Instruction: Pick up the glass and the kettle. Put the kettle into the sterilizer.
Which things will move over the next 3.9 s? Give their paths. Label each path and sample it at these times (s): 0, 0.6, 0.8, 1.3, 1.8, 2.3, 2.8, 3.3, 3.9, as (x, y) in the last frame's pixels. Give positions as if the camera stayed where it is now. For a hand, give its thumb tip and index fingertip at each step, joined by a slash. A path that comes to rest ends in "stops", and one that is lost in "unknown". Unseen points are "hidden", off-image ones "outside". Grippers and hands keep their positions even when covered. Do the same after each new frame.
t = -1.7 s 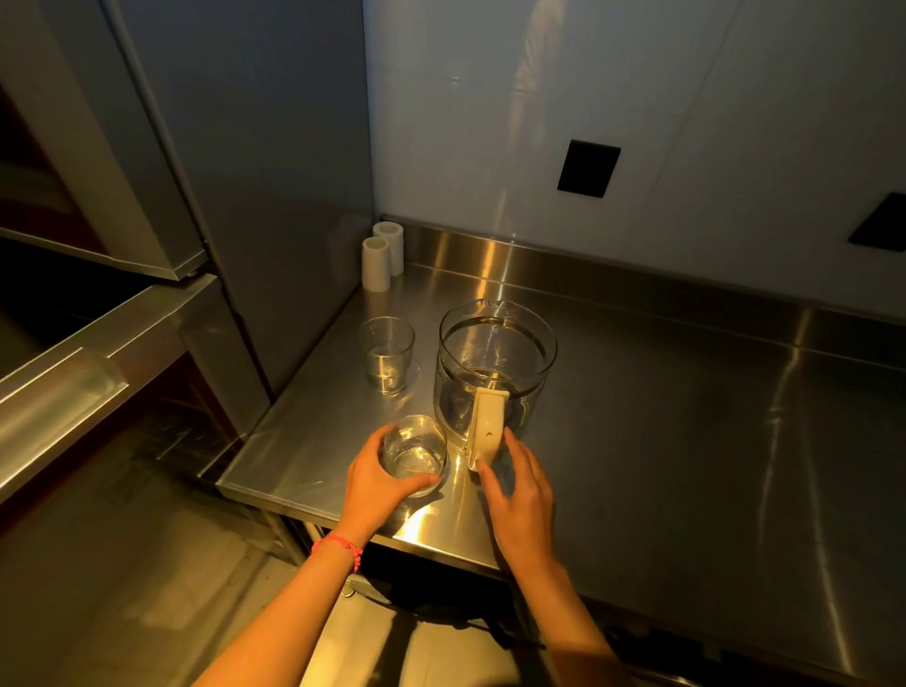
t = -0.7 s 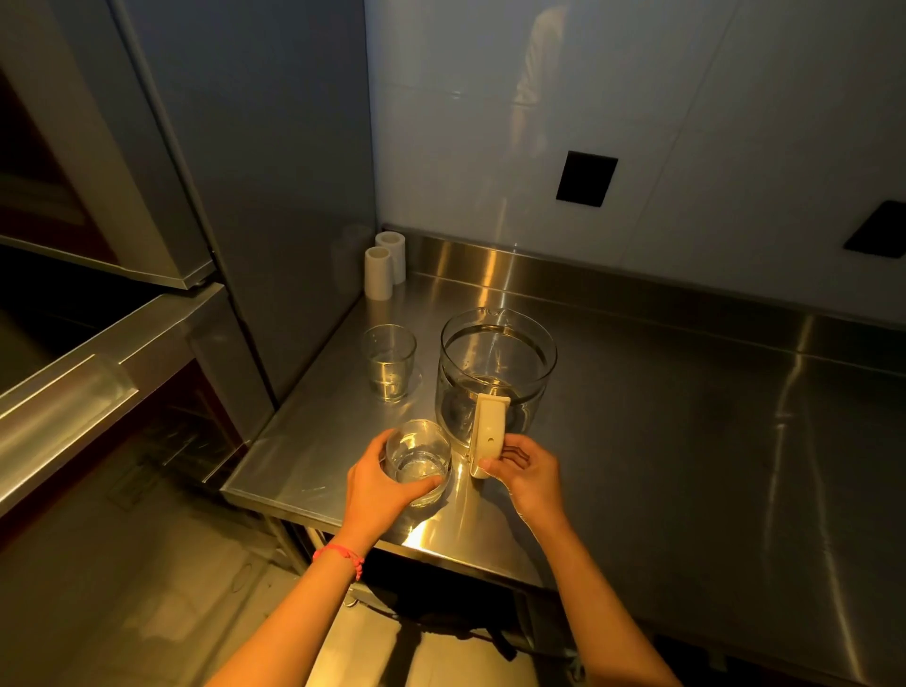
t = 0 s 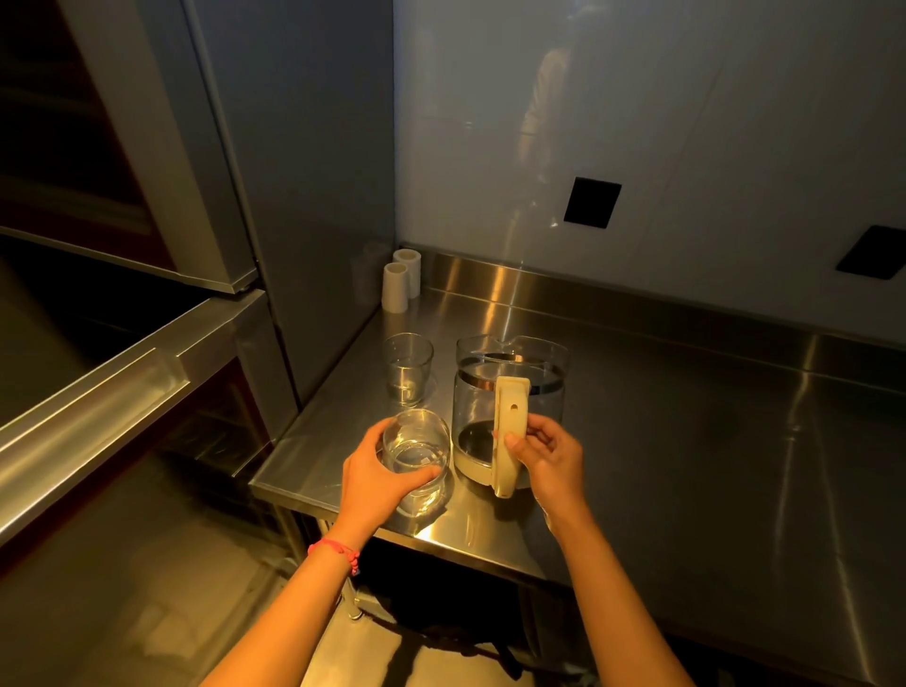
clear drinking glass: (416, 449) (379, 446) (363, 452) (298, 494) (122, 536) outside outside hidden outside
glass kettle with white handle: (508, 412) (499, 410) (497, 403) (461, 402) (342, 395) (77, 396) outside outside outside
left hand: (440, 468)/(403, 416) (407, 457)/(355, 403) (397, 458)/(328, 407) (338, 490)/(237, 439) (179, 520)/(19, 470) outside unknown
right hand: (505, 435)/(513, 414) (503, 441)/(511, 408) (506, 440)/(510, 404) (470, 449)/(473, 409) (348, 458)/(349, 405) (57, 458)/(45, 402) outside unknown

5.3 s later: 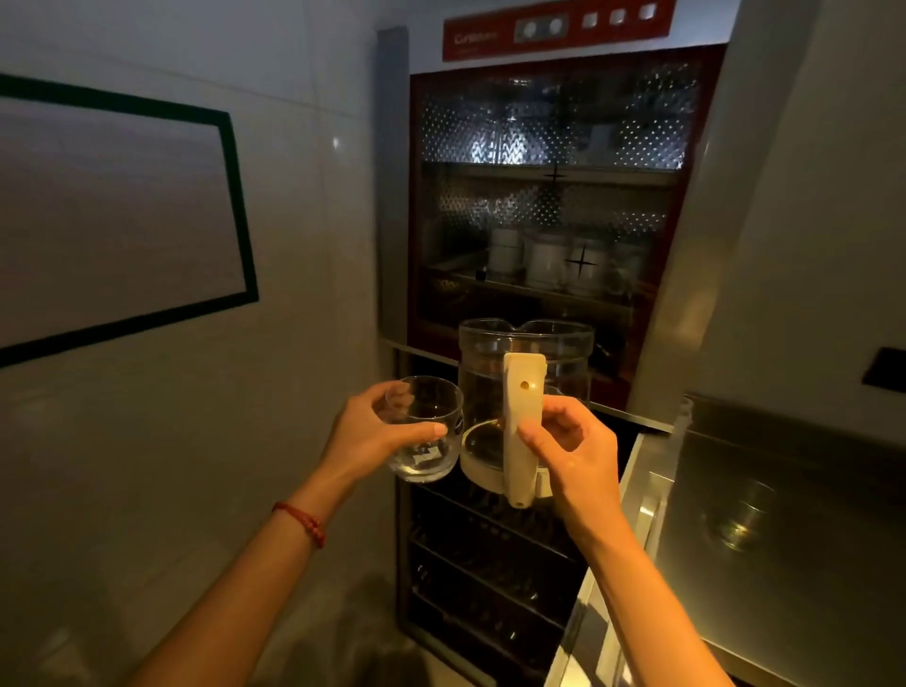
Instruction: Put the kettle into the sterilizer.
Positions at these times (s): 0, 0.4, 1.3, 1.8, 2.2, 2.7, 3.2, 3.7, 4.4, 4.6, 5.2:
clear drinking glass: (423, 429) (440, 429) (425, 396) (404, 381) (390, 376) (397, 381) (413, 385) (411, 398) (414, 431) (425, 442) (442, 447)
glass kettle with white handle: (522, 411) (537, 420) (498, 392) (456, 369) (444, 356) (459, 365) (453, 369) (449, 393) (439, 441) (439, 452) (468, 473)
left hand: (442, 429)/(415, 381) (459, 430)/(434, 382) (438, 399)/(429, 359) (415, 381)/(409, 348) (395, 375)/(394, 342) (403, 380)/(398, 351) (420, 387)/(420, 356) (420, 404)/(416, 371) (424, 438)/(424, 407) (433, 447)/(430, 418) (446, 449)/(450, 419)
right hand: (513, 419)/(521, 402) (523, 426)/(532, 410) (493, 398)/(506, 385) (457, 372)/(469, 360) (443, 352)/(446, 342) (448, 372)/(452, 362) (440, 381)/(451, 374) (431, 406)/(453, 402) (422, 459)/(448, 451) (424, 473)/(446, 460) (459, 485)/(477, 474)

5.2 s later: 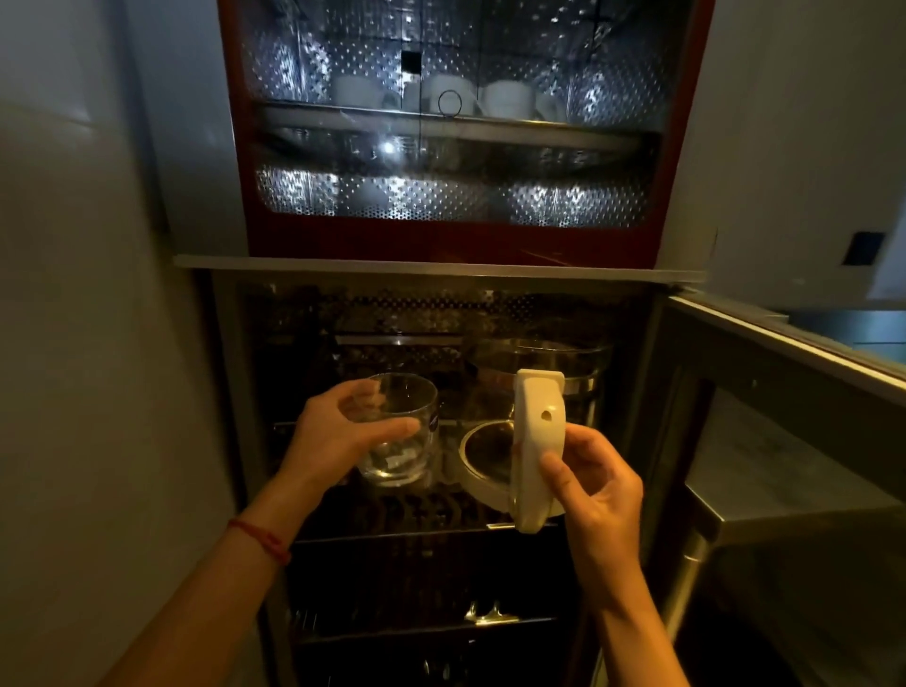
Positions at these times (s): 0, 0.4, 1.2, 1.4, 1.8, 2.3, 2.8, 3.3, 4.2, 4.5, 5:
clear drinking glass: (396, 429) (415, 409) (418, 392) (419, 386) (419, 388) (423, 393) (433, 404) (442, 405) (443, 409) (450, 412) (451, 416)
glass kettle with white handle: (529, 429) (532, 399) (523, 372) (516, 366) (504, 355) (497, 347) (496, 349) (496, 346) (503, 346) (511, 345) (513, 348)
left hand: (415, 425)/(386, 379) (433, 400)/(407, 360) (439, 377)/(419, 353) (439, 372)/(421, 351) (438, 373)/(421, 356) (445, 385)/(425, 362) (452, 396)/(432, 373) (459, 397)/(441, 378) (461, 399)/(438, 375) (469, 402)/(449, 380) (471, 406)/(448, 380)
right hand: (534, 456)/(537, 425) (525, 418)/(539, 399) (534, 375)/(540, 359) (523, 366)/(530, 348) (520, 354)/(518, 338) (516, 328)/(509, 328) (515, 409)/(524, 372) (510, 434)/(506, 385) (522, 425)/(542, 380) (525, 454)/(534, 411) (520, 427)/(527, 392)

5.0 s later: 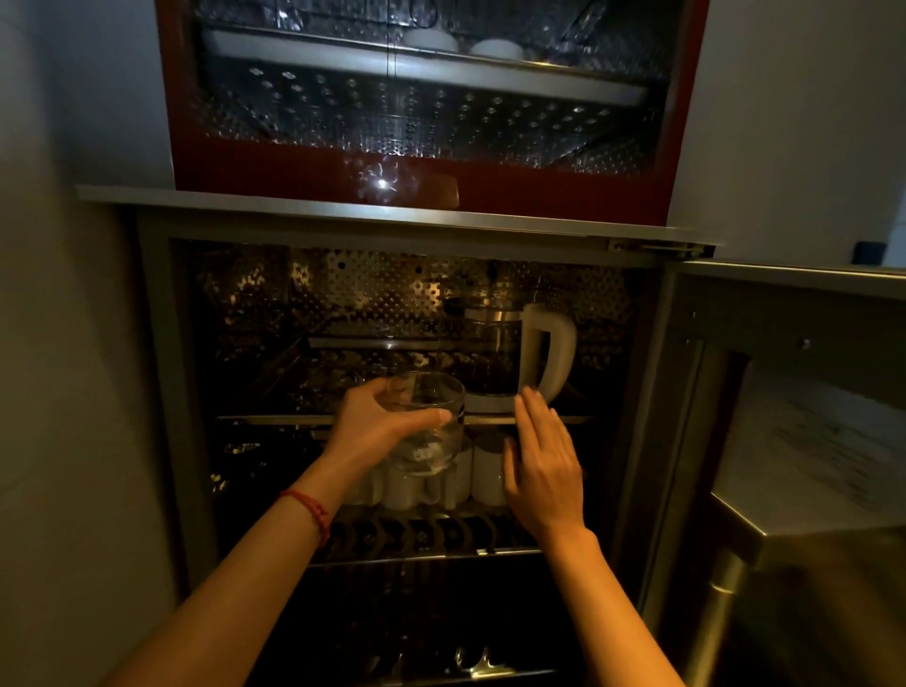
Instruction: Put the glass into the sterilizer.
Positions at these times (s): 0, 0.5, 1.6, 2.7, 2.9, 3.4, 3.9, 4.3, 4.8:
clear drinking glass: (426, 422) (443, 433) (473, 527) (469, 544) (470, 543) (468, 524) (471, 503) (469, 503) (462, 513)
left hand: (450, 409)/(424, 378) (464, 434)/(448, 400) (491, 516)/(458, 486) (490, 528)/(444, 500) (485, 527)/(445, 501) (471, 511)/(446, 490) (469, 499)/(448, 475) (459, 510)/(446, 477) (450, 532)/(449, 466)
right hand: (510, 438)/(518, 398) (446, 454)/(482, 402) (460, 548)/(491, 482) (483, 572)/(482, 540) (480, 569)/(482, 540) (475, 562)/(484, 513) (477, 532)/(494, 486) (472, 537)/(487, 488) (471, 543)/(488, 481)

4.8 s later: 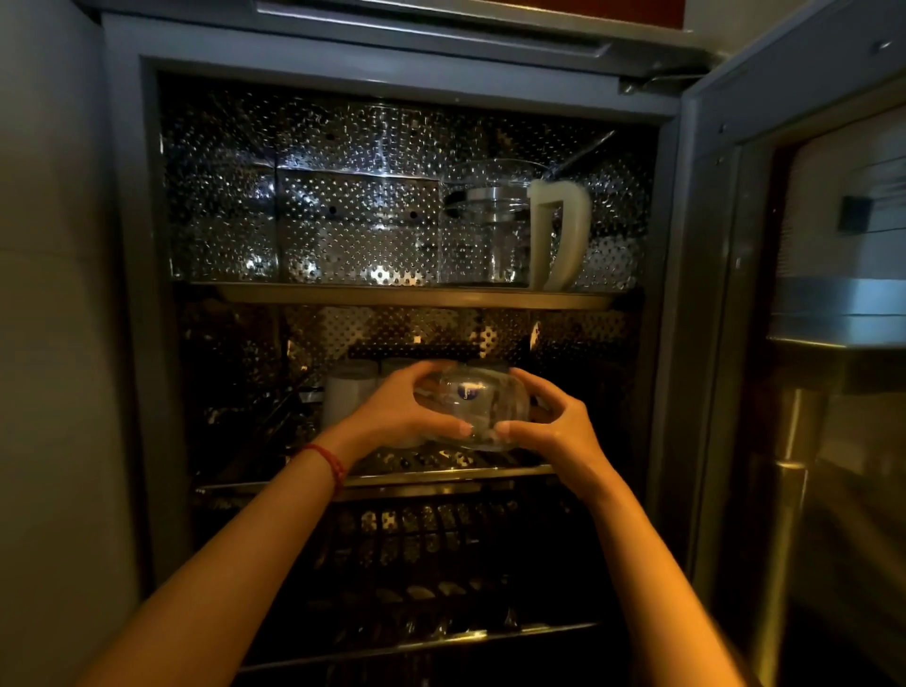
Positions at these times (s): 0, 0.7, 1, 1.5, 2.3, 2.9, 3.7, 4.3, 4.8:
clear drinking glass: (478, 407) (468, 406) (468, 405) (462, 401) (452, 418) (446, 426) (442, 429) (447, 430) (440, 422)
left hand: (465, 429)/(459, 364) (469, 451)/(463, 372) (473, 445)/(463, 379) (468, 421)/(461, 395) (461, 446)/(449, 412) (450, 458)/(436, 413) (447, 438)/(438, 406) (453, 429)/(445, 400) (493, 437)/(483, 403)
right hand: (492, 429)/(506, 369) (468, 432)/(474, 360) (470, 432)/(480, 354) (477, 404)/(481, 386) (459, 423)/(456, 405) (449, 436)/(449, 419) (456, 429)/(463, 405) (464, 425)/(477, 399) (504, 438)/(512, 412)

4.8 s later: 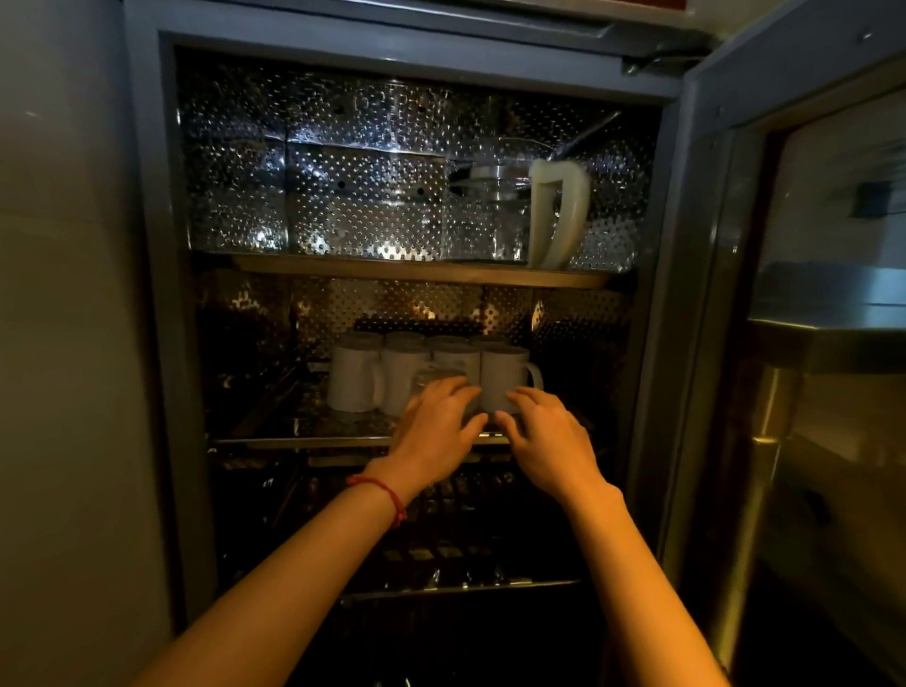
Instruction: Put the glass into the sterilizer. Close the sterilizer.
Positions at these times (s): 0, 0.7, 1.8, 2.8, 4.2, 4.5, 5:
left hand: (485, 406)/(478, 375) (488, 414)/(481, 385) (527, 315)/(522, 322) (613, 3)/(592, 64) outside outside outside
right hand: (495, 407)/(505, 384) (505, 410)/(514, 383) (546, 296)/(553, 298) (629, 62)/(641, 55) outside outside outside

